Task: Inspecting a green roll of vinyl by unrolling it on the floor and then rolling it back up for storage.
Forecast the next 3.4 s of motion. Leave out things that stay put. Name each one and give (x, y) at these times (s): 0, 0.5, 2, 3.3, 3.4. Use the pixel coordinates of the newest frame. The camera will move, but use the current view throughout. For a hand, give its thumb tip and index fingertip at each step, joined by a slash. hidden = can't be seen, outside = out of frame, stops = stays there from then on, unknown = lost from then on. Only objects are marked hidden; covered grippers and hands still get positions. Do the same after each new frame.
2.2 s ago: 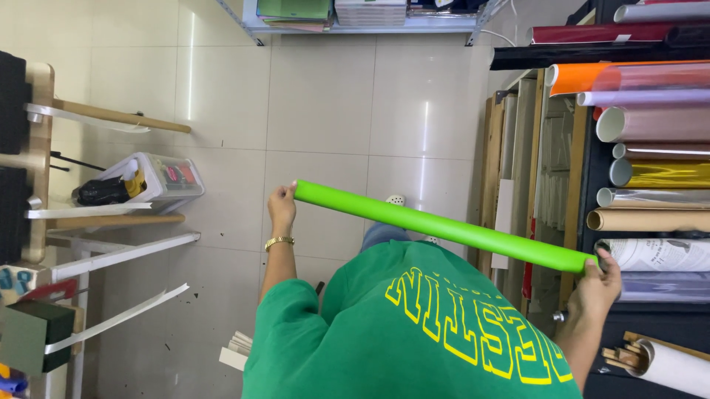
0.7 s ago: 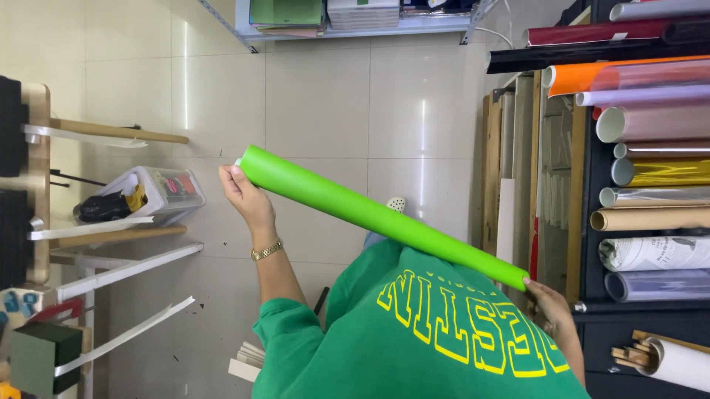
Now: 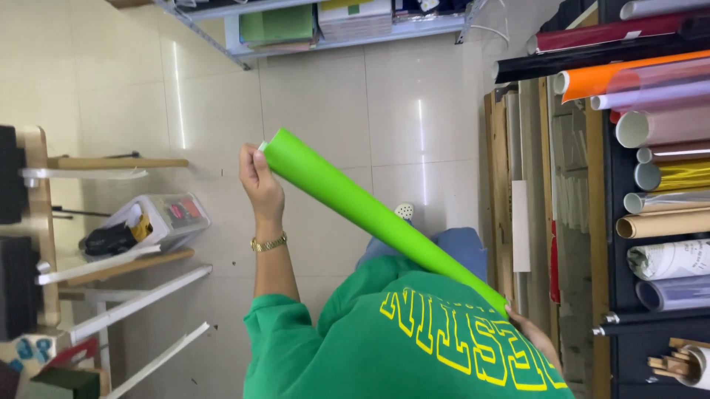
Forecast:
green vinyl roll: (383, 224) (419, 223) (494, 196) (545, 179) (546, 179)
left hand: (256, 150)/(266, 163) (239, 159)/(247, 178) (282, 121)/(288, 128) (447, 196)/(436, 182) (449, 191)/(441, 179)
right hand: (506, 304)/(495, 321) (613, 272)/(595, 286) outside unknown

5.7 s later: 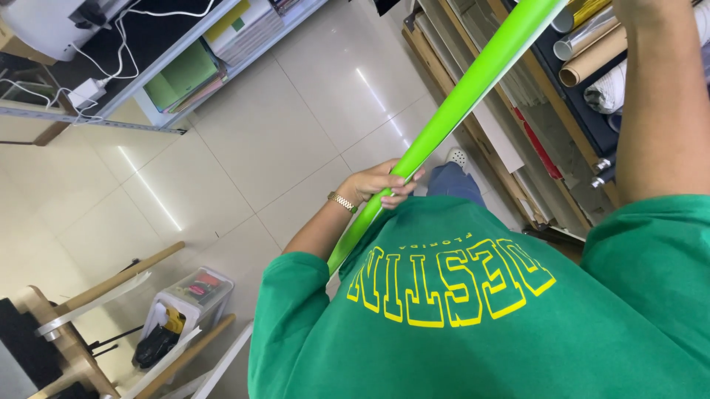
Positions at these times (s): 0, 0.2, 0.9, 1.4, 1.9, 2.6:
green vinyl roll: (446, 120) (445, 128) (365, 140) (199, 164) (172, 142) (355, 27)

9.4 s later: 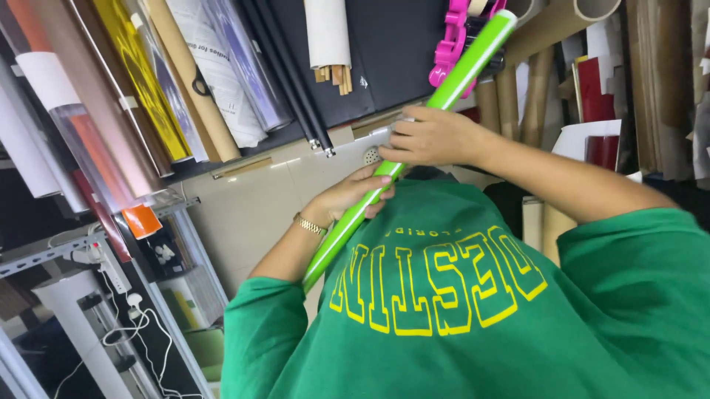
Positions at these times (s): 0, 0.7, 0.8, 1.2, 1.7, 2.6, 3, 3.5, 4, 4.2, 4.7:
green vinyl roll: (402, 155) (371, 152) (373, 147) (366, 142) (366, 138) (377, 126) (374, 124) (376, 123) (380, 123) (379, 120) (401, 121)
piece of masking tape: hidden hidden hidden hidden (444, 62) (385, 112) (384, 108) (378, 111) (382, 108) (383, 98) hidden
left hand: (389, 179)/(401, 170) (375, 190)/(376, 185) (376, 186)/(378, 182) (372, 177)/(375, 172) (374, 174)/(371, 171) (379, 175)/(375, 155) (377, 172)/(374, 164) (376, 178)/(384, 171) (375, 176)/(386, 173) (371, 166)/(381, 166) (366, 187)/(390, 199)
right hand: (389, 153)/(387, 150) (511, 32)/(495, 27) (514, 25)/(495, 24) (503, 36)/(503, 31) (452, 64)/(451, 62) (383, 107)/(408, 106) (382, 108)/(390, 112) (381, 108)/(406, 113) (386, 107)/(370, 98) (377, 117)/(365, 101) (500, 25)/(478, 27)

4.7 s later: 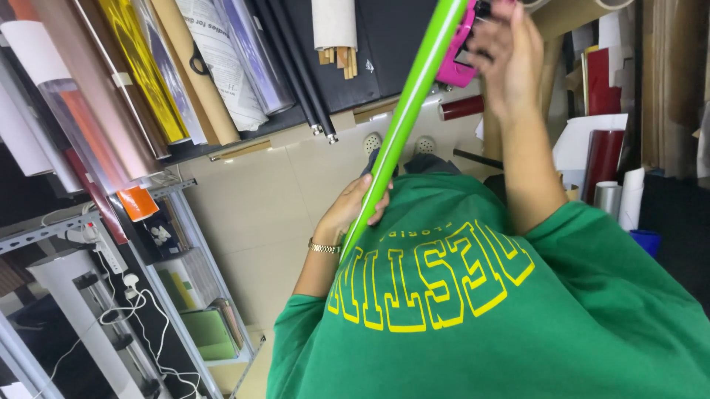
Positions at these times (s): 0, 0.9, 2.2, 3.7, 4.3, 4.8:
green vinyl roll: (408, 109) (334, 113) (351, 105) (368, 95) (355, 105) (217, 70)
piece of masking tape: hidden (411, 103) (361, 156) (390, 142) (377, 149) hidden
left hand: (370, 177)/(394, 189) (347, 159)/(347, 136) (374, 165)/(355, 125) (384, 131)/(384, 99) (366, 143)/(375, 105) (245, 102)/(238, 88)
right hand: (519, 8)/(494, 9) (412, 100)/(420, 98) (349, 148)/(366, 120) (384, 133)/(386, 109) (377, 137)/(373, 135) (315, 88)/(309, 80)

